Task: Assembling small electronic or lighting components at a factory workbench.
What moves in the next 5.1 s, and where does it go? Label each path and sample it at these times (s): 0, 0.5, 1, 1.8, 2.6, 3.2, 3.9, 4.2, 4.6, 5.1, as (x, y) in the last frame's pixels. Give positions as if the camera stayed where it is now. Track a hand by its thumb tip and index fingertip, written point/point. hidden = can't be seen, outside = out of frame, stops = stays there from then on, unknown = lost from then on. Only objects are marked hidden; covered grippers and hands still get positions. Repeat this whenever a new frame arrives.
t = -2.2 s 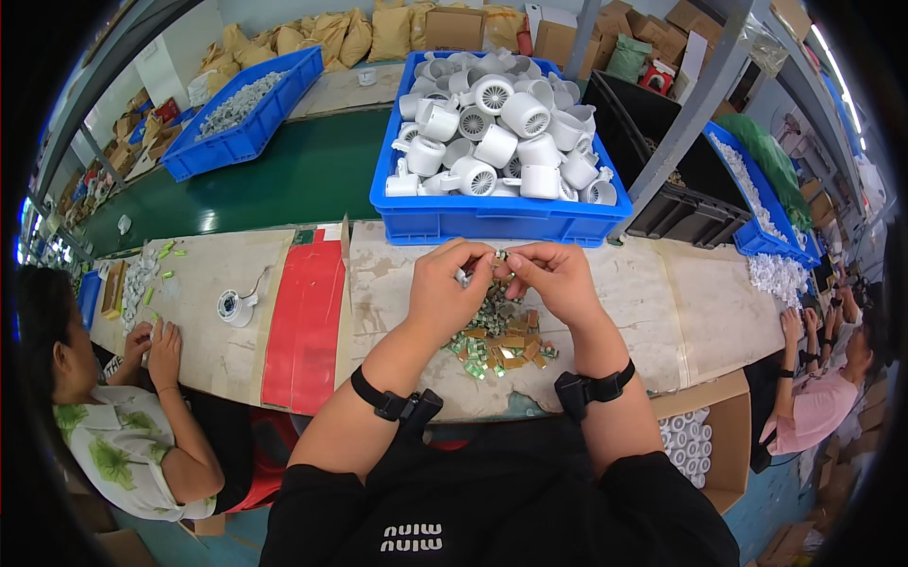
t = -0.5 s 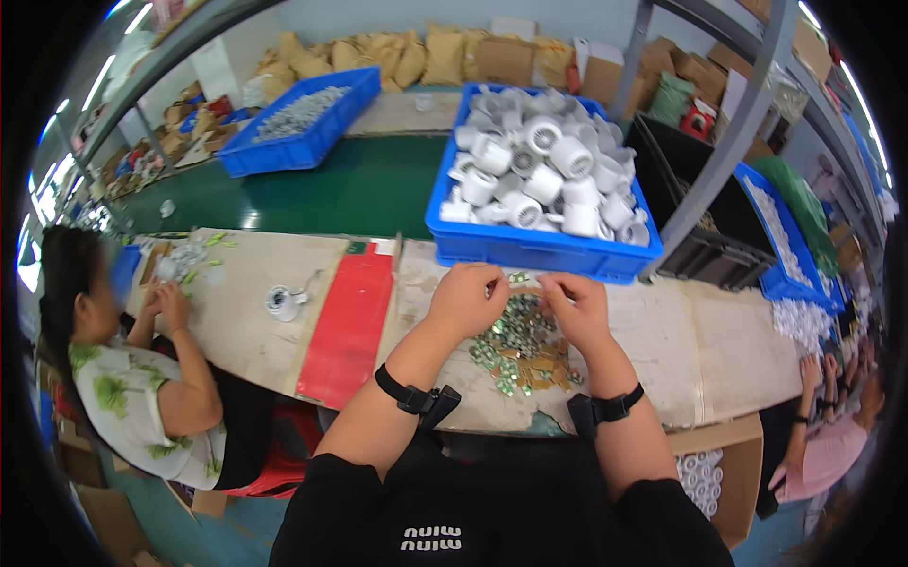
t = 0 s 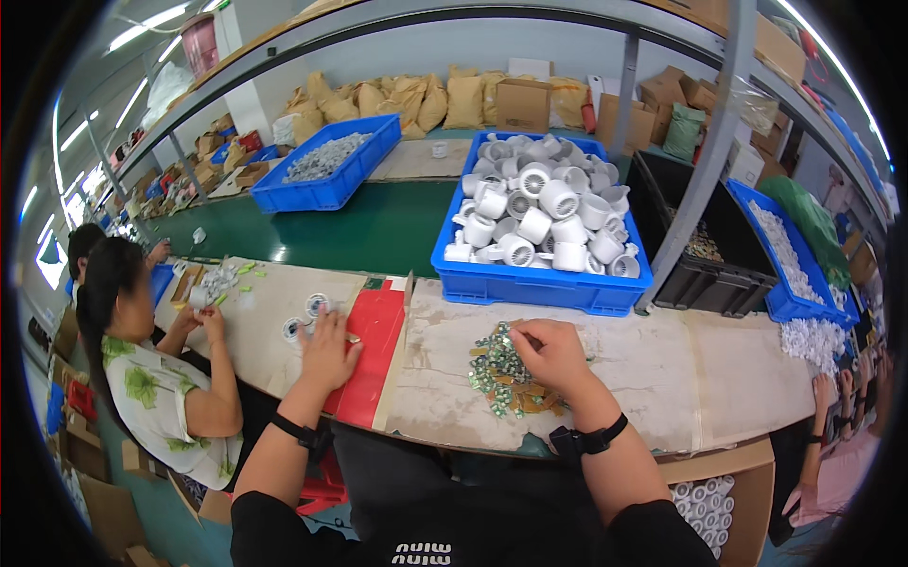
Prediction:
white plastic fan housing: (316, 306) (295, 295) stops
small green circuit board: (352, 339) (334, 327) (317, 316) stops
white plastic fan housing: hidden hidden (503, 209) (515, 317) (509, 320) (517, 319) (526, 321) (527, 315) (525, 311) (533, 312)
left hand: (357, 345)/(341, 316) (365, 271)/(360, 260) (519, 233)/(503, 214) (526, 325)/(513, 283) (505, 317)/(527, 298) (504, 300)/(518, 293) (514, 305)/(519, 288) (515, 299)/(517, 281) (506, 292)/(504, 287) (511, 297)/(510, 294)
right hand: (514, 333)/(516, 331) (513, 330)/(515, 334) (534, 313)/(537, 320) (534, 312)/(529, 309) (524, 325)/(525, 324) (524, 322)/(533, 321) (534, 310)/(528, 321) (533, 309)/(528, 320) (530, 311)/(529, 319) (539, 306)/(535, 312)

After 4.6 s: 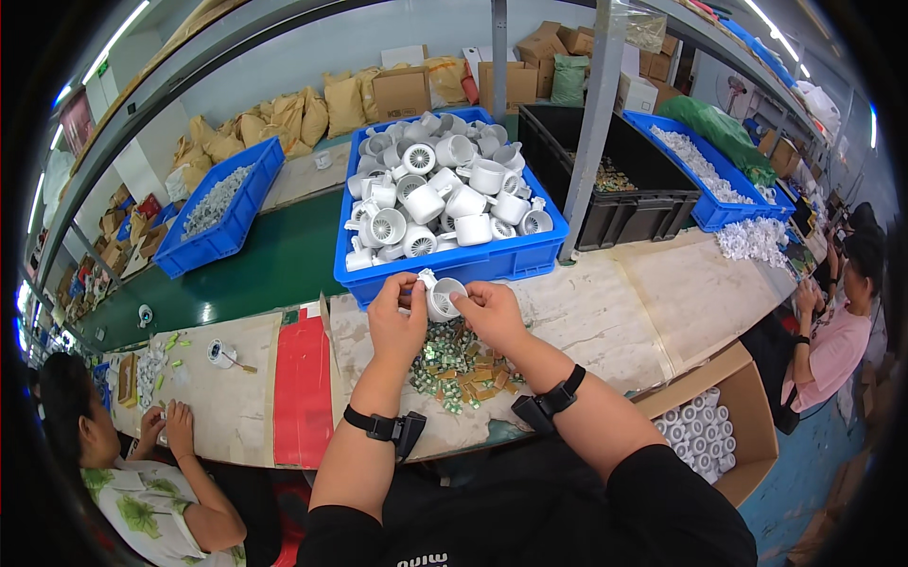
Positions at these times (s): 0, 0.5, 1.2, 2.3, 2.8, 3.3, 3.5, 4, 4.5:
white plastic fan housing: (445, 298) (456, 296) (465, 279) (476, 261) (481, 263) (480, 263) (480, 264) (476, 267) (472, 271)
left hand: (420, 285)/(416, 280) (424, 290)/(422, 287) (398, 544)/(404, 554) unknown
right hand: (451, 297)/(453, 305) (459, 288)/(458, 295) (472, 266)/(468, 270) (490, 253)/(488, 256) (489, 255)/(487, 257) (491, 255)/(490, 258) (491, 256)/(490, 259) (486, 258)/(484, 260) (480, 263)/(479, 265)

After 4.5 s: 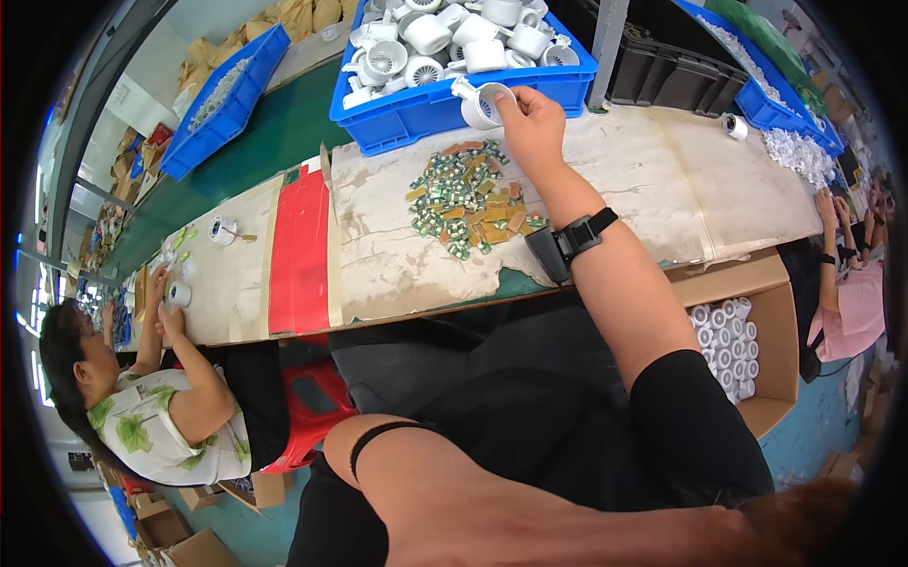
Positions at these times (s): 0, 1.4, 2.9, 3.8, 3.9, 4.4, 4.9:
white plastic fan housing: (485, 105) (499, 204) (456, 149) (460, 179) (458, 184) (445, 183) (450, 192)
white cylindrical motor insert: (735, 128) (735, 128) (473, 138) (463, 164) (460, 169) (441, 169) hidden
left hand: (568, 555)/(601, 542) (516, 222)/(502, 156) (470, 163)/(450, 120) (425, 147)/(440, 129) (421, 154)/(435, 137) (405, 126)/(415, 122) (440, 141)/(444, 141)
right hand: (494, 95)/(494, 99) (574, 181)/(563, 185) (481, 166)/(480, 124) (479, 197)/(467, 126) (471, 196)/(464, 134) (509, 153)/(510, 143) (500, 182)/(498, 168)

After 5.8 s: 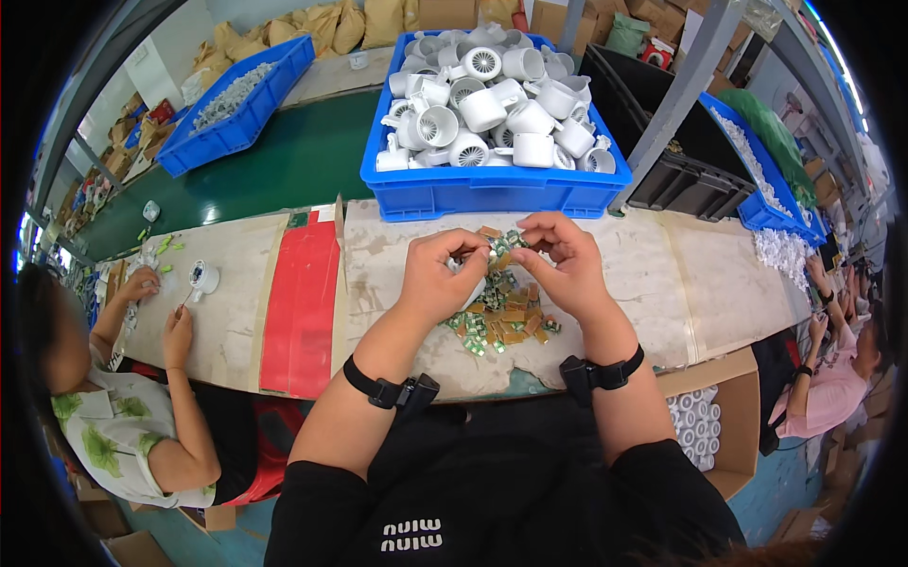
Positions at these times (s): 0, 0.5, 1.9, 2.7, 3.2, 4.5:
white plastic fan housing: (467, 283) (464, 275) hidden (233, 353) stops
small green circuit board: (505, 244) (504, 251) (318, 233) (297, 310) stops
left hand: (484, 249)/(485, 251) (492, 261)/(492, 256) (315, 256)/(308, 241) outside unknown
right hand: (517, 248)/(517, 228) (511, 261)/(512, 253) (505, 250)/(507, 235) (502, 242)/(506, 240) stops

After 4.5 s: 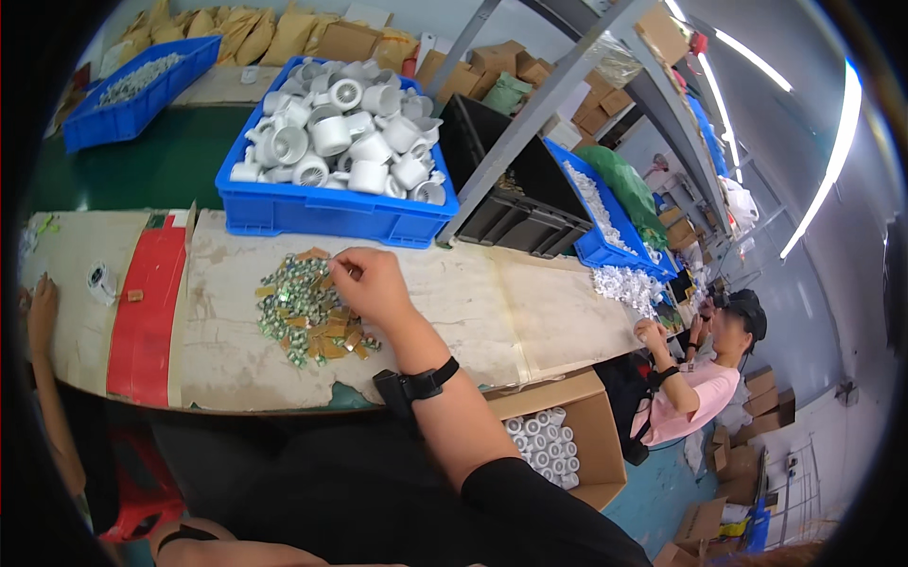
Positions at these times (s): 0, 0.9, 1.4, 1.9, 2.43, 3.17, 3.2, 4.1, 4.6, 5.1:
white plastic fan housing: hidden hidden hidden hidden hidden hidden hidden (326, 224) (326, 227) (325, 244)
white cylindrical motor insert: hidden hidden hidden hidden (504, 343) hidden hidden (345, 198) (330, 197) (329, 213)
left hand: outside (340, 505)/(322, 457) (363, 460)/(349, 415) (369, 432)/(350, 423) (367, 450)/(342, 449) (240, 372)/(230, 332) (238, 317)/(230, 287) (340, 248)/(338, 194) (323, 248)/(315, 182) (325, 270)/(338, 211)
right hand: (345, 266)/(348, 265) (338, 269)/(342, 267) (355, 263)/(359, 264) (348, 263)/(352, 265) (341, 265)/(345, 268) (539, 290)/(558, 259) (548, 308)/(574, 276) (357, 246)/(374, 197) (340, 260)/(354, 210) (335, 279)/(341, 222)

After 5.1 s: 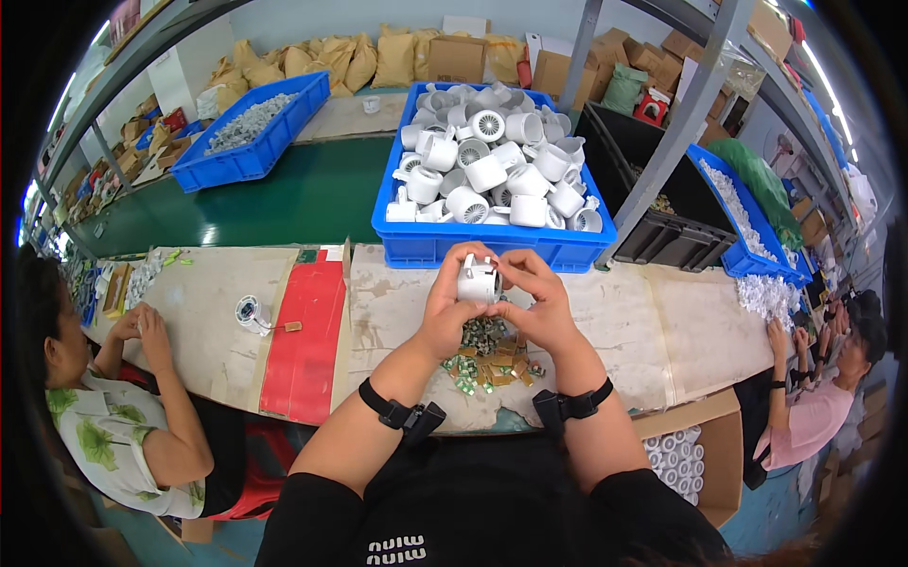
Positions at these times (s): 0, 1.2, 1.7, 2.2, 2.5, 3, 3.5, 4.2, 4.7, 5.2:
white plastic fan housing: (477, 282) (470, 311) (463, 299) (465, 301) (401, 314) (309, 331) (244, 342) (240, 374) (225, 350) (211, 325)
white cylindrical motor insert: (495, 283) hidden hidden hidden hidden hidden hidden (232, 372) (217, 345) (204, 319)
small green circuit board: hidden (510, 286) (497, 289) (491, 293) (485, 293) hidden hidden (182, 487) stops
left hand: (479, 307)/(486, 250) (475, 258)/(481, 255) (488, 281)/(488, 276) (488, 282)/(487, 278) (487, 280)/(484, 282) (446, 291)/(440, 292) (315, 327)/(289, 298) (276, 383)/(242, 356) (234, 317)/(213, 283) (482, 187)/(474, 168)
right hand: (488, 313)/(490, 259) (510, 272)/(510, 268) (509, 272)/(508, 268) (506, 276)/(498, 275) (503, 278)/(491, 280) (488, 302)/(489, 293) (477, 320)/(476, 315) (466, 335)/(467, 331) (452, 333)/(456, 332) (462, 313)/(465, 313)

